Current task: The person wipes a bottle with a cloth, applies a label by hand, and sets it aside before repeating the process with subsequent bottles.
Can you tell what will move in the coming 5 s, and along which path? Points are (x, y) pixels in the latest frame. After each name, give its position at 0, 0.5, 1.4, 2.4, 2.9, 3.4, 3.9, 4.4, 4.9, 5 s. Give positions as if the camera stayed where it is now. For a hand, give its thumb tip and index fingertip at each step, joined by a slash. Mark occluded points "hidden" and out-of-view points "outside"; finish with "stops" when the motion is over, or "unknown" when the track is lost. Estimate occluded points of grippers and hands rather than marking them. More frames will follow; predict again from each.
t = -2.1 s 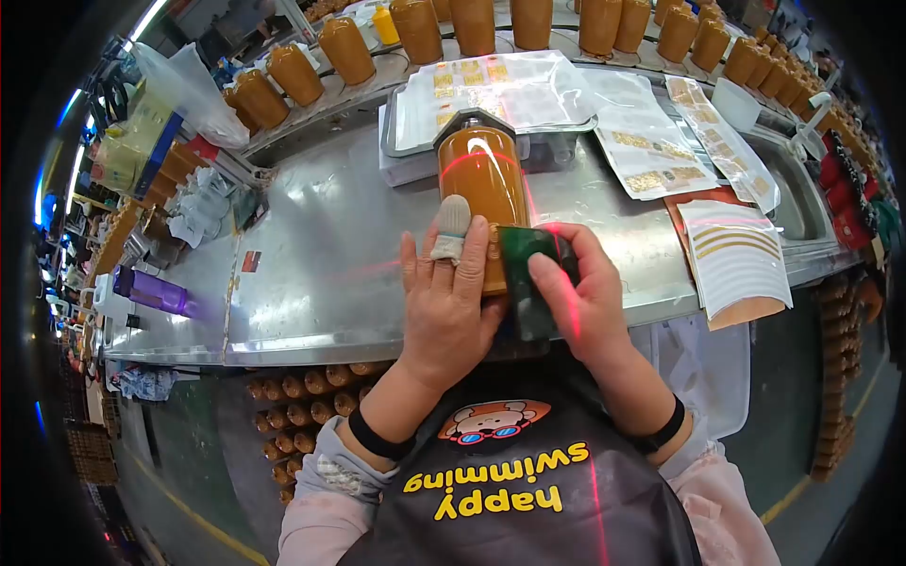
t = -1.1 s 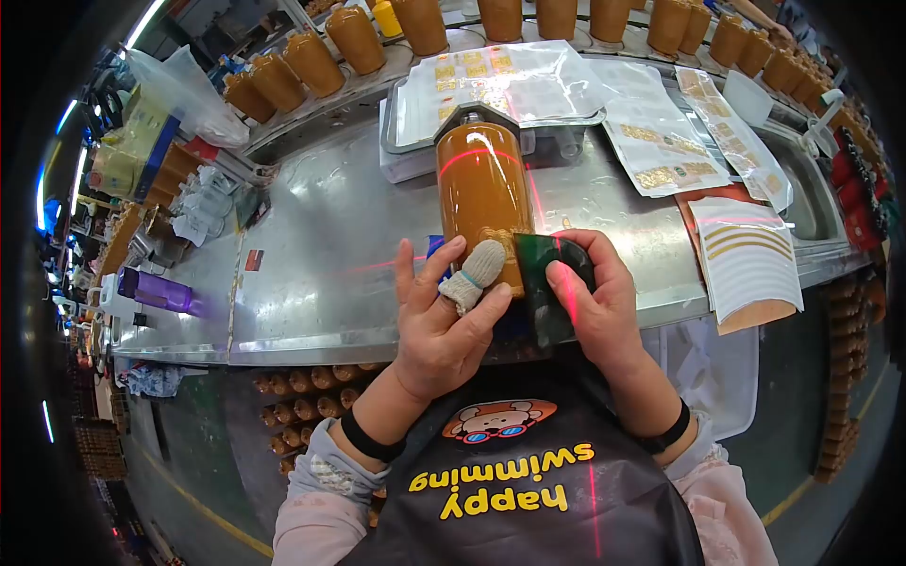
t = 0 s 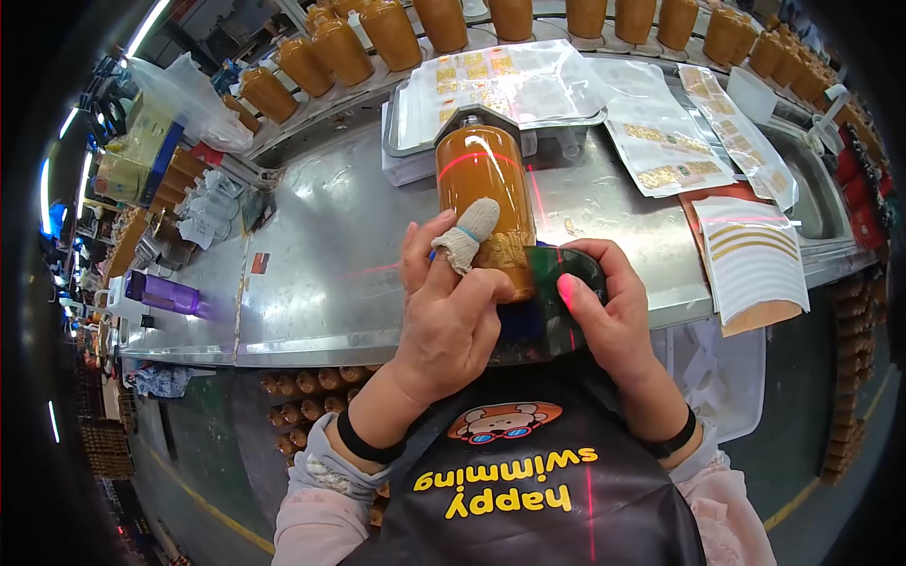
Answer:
green plastic scraper: (563, 294) (550, 321) (550, 322) (551, 321) (561, 316) (554, 290) stops
left hand: (481, 297)/(501, 289) (483, 286)/(481, 259) (486, 290)/(475, 259) (487, 289)/(464, 254) (498, 328)/(514, 331) (503, 300)/(469, 228) (510, 296)/(463, 227) (495, 305)/(438, 229) (514, 301)/(455, 216) (515, 305)/(460, 224)
right hand: (562, 278)/(563, 252) (548, 310)/(548, 279) (550, 308)/(551, 280) (553, 309)/(552, 282) (562, 299)/(560, 273) (543, 264)/(553, 252) (539, 269)/(551, 260) stops

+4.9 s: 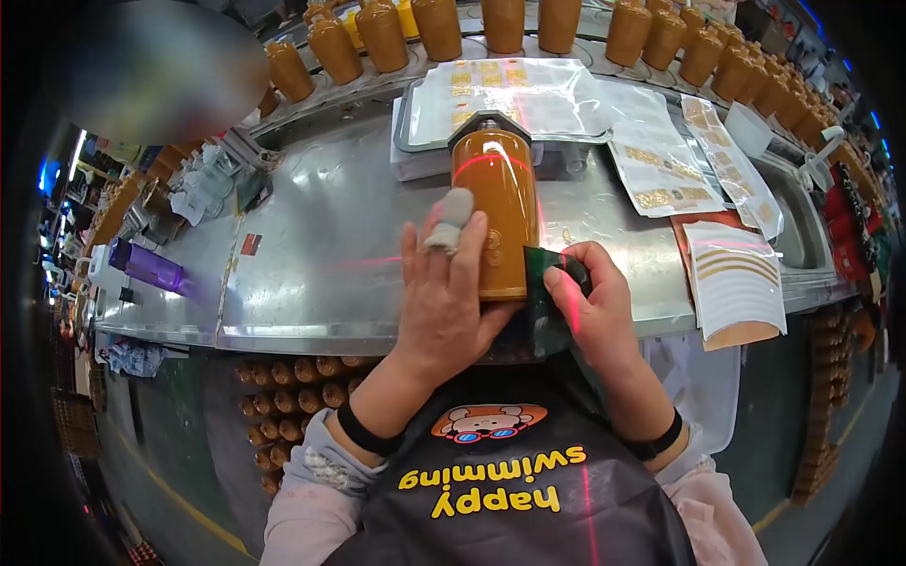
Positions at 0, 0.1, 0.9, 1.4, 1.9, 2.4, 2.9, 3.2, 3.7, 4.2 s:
small gold square decal: hidden hidden (785, 210) (767, 211) (761, 178) (695, 106) (487, 174) (474, 180) (475, 167) (477, 157)
left hand: (517, 300)/(474, 212) (517, 305)/(475, 221) (495, 294)/(451, 230) (486, 303)/(433, 238) (487, 304)/(431, 237) (498, 306)/(444, 236) (503, 303)/(453, 220) (487, 223)/(446, 169) (476, 179)/(453, 148) (484, 180)/(453, 148)
right hand: (545, 275)/(556, 268) (546, 275)/(557, 269) (728, 254)/(710, 222) (764, 215)/(770, 221) (762, 182)/(768, 182) (696, 133)/(702, 134) (519, 178)/(531, 173) (507, 192)/(522, 183) (507, 204)/(504, 157) (511, 218)/(513, 163)

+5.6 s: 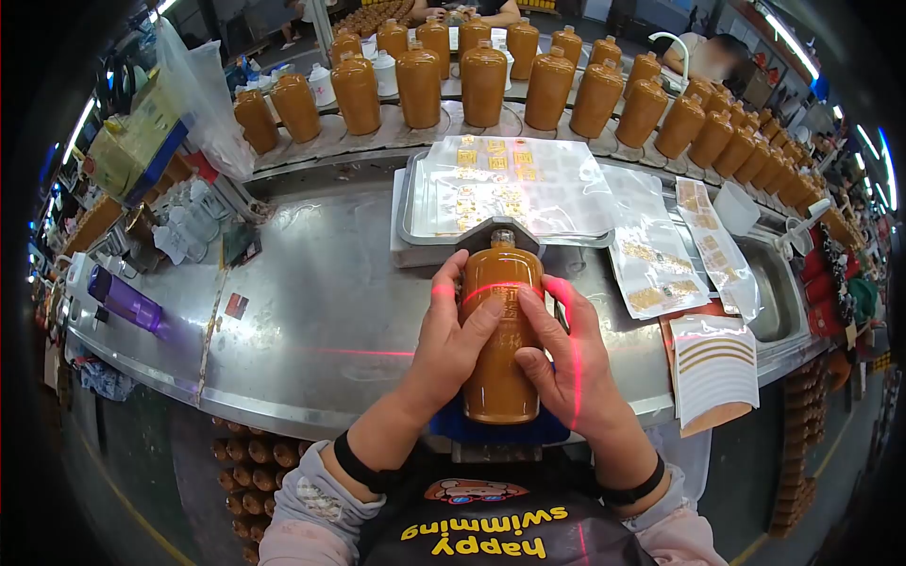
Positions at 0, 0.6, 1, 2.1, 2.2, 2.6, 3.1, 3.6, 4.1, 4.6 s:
green plastic scraper: hidden hidden hidden hidden hidden hidden (565, 392) (537, 399) stops
left hand: (499, 304)/(467, 259) (490, 295)/(470, 257) (490, 299)/(470, 259) (494, 290)/(475, 256) (492, 290)/(475, 256) (495, 287)/(475, 257) (504, 320)/(463, 266) (503, 332)/(463, 273) stops
right hand: (516, 354)/(524, 293) (516, 357)/(524, 296) (520, 357)/(526, 299) (520, 358)/(527, 299) (518, 357)/(527, 298) (522, 358)/(529, 300) (566, 360)/(570, 348) (541, 368)/(545, 364) stops

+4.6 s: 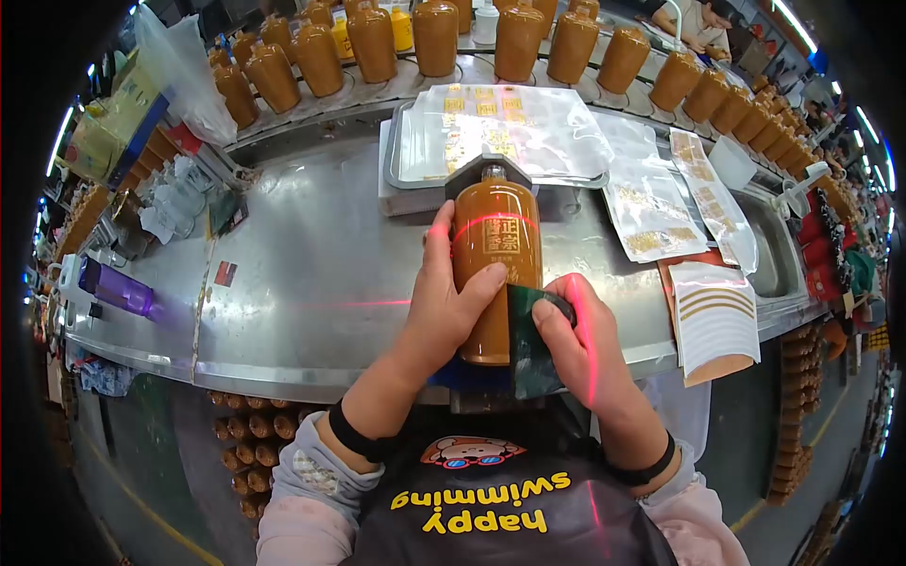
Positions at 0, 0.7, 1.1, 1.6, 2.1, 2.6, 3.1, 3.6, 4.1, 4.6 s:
green plastic scraper: (537, 340) (553, 262) (501, 296) (584, 294) (475, 168) (540, 272) (538, 272) (494, 262) (568, 254) (548, 278)
left hand: (501, 265)/(453, 207) (499, 266)/(453, 207) (489, 353)/(434, 256) (512, 345)/(495, 229) (500, 359)/(448, 270) (488, 384)/(491, 363) (461, 364)/(467, 344) (493, 356)/(452, 279) (495, 356)/(440, 270) (492, 362)/(454, 279)
right hand: (539, 305)/(545, 303) (541, 244)/(547, 222) (508, 311)/(504, 288) (580, 279)/(582, 275) (489, 173)/(492, 156) (534, 254)/(537, 246) (533, 257)/(538, 248) (510, 274)/(508, 260) (567, 249)/(563, 234) (548, 274)/(546, 253)

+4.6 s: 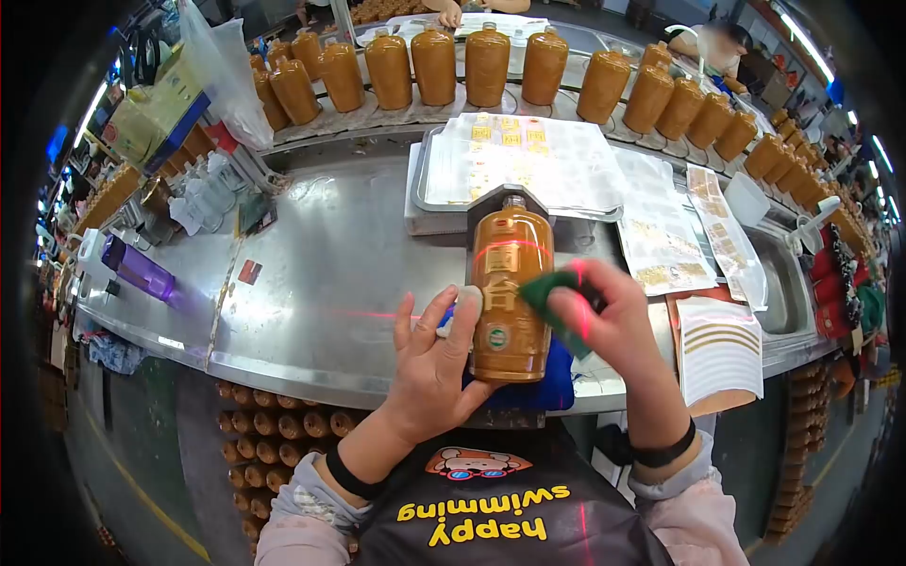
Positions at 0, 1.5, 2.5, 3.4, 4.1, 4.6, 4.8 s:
brown ceramic bottle: (511, 291) (513, 292) (511, 289) (449, 300) (182, 437) (205, 361) (221, 355)
green plastic scraper: (556, 304) (560, 297) (595, 254) hidden hidden hidden hidden
brown ceramic bottle: hidden hidden hidden (547, 73) (637, 40) hidden hidden
left hand: (499, 379)/(470, 299) (499, 341)/(486, 278) (507, 321)/(517, 256) (472, 238)/(461, 229) (160, 432)/(155, 437) (194, 357)/(192, 357) (210, 348)/(213, 349)
right hand: (557, 301)/(557, 281) (560, 285)/(558, 282) (594, 237)/(596, 233) (536, 32)/(551, 39) outside/(657, 3) outside outside

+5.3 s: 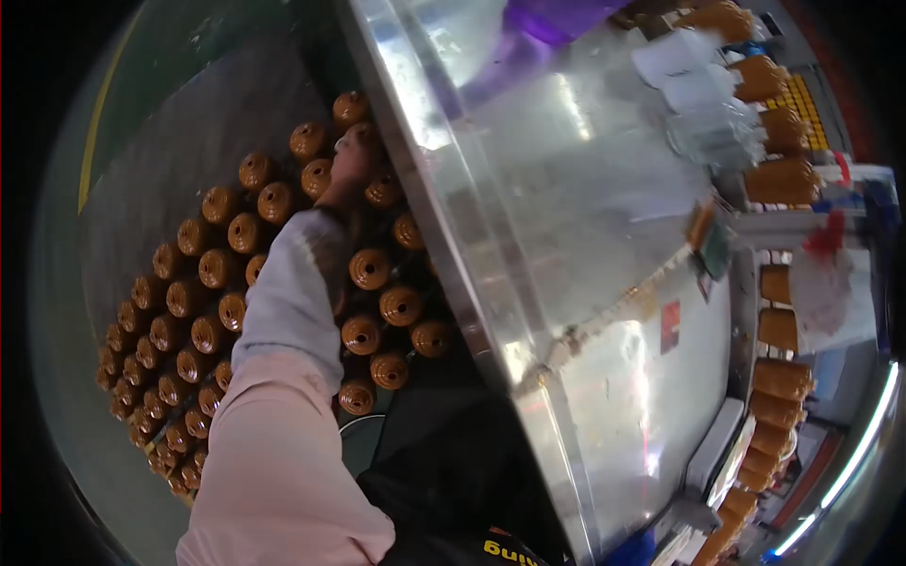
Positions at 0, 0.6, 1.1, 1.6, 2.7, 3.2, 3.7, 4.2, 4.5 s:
green plastic scraper: hidden outside (669, 565) outside hidden hidden hidden hidden hidden
brown ceramic bottle: hidden outside outside outside (676, 557) outside (673, 565) stops
long gold lettered decal: hidden (728, 456) (728, 456) (728, 456) (723, 460) (752, 496) (720, 493) (699, 534) (690, 526)
left hand: (373, 144)/(364, 140) outside outside outside outside outside outside/(692, 560) stops
right hand: (786, 553)/(786, 551) outside (712, 547)/(702, 536) (711, 552)/(701, 543) (737, 454)/(740, 451) (757, 497)/(757, 494) (737, 490)/(738, 489) (694, 529)/(694, 529) (700, 528)/(700, 529)

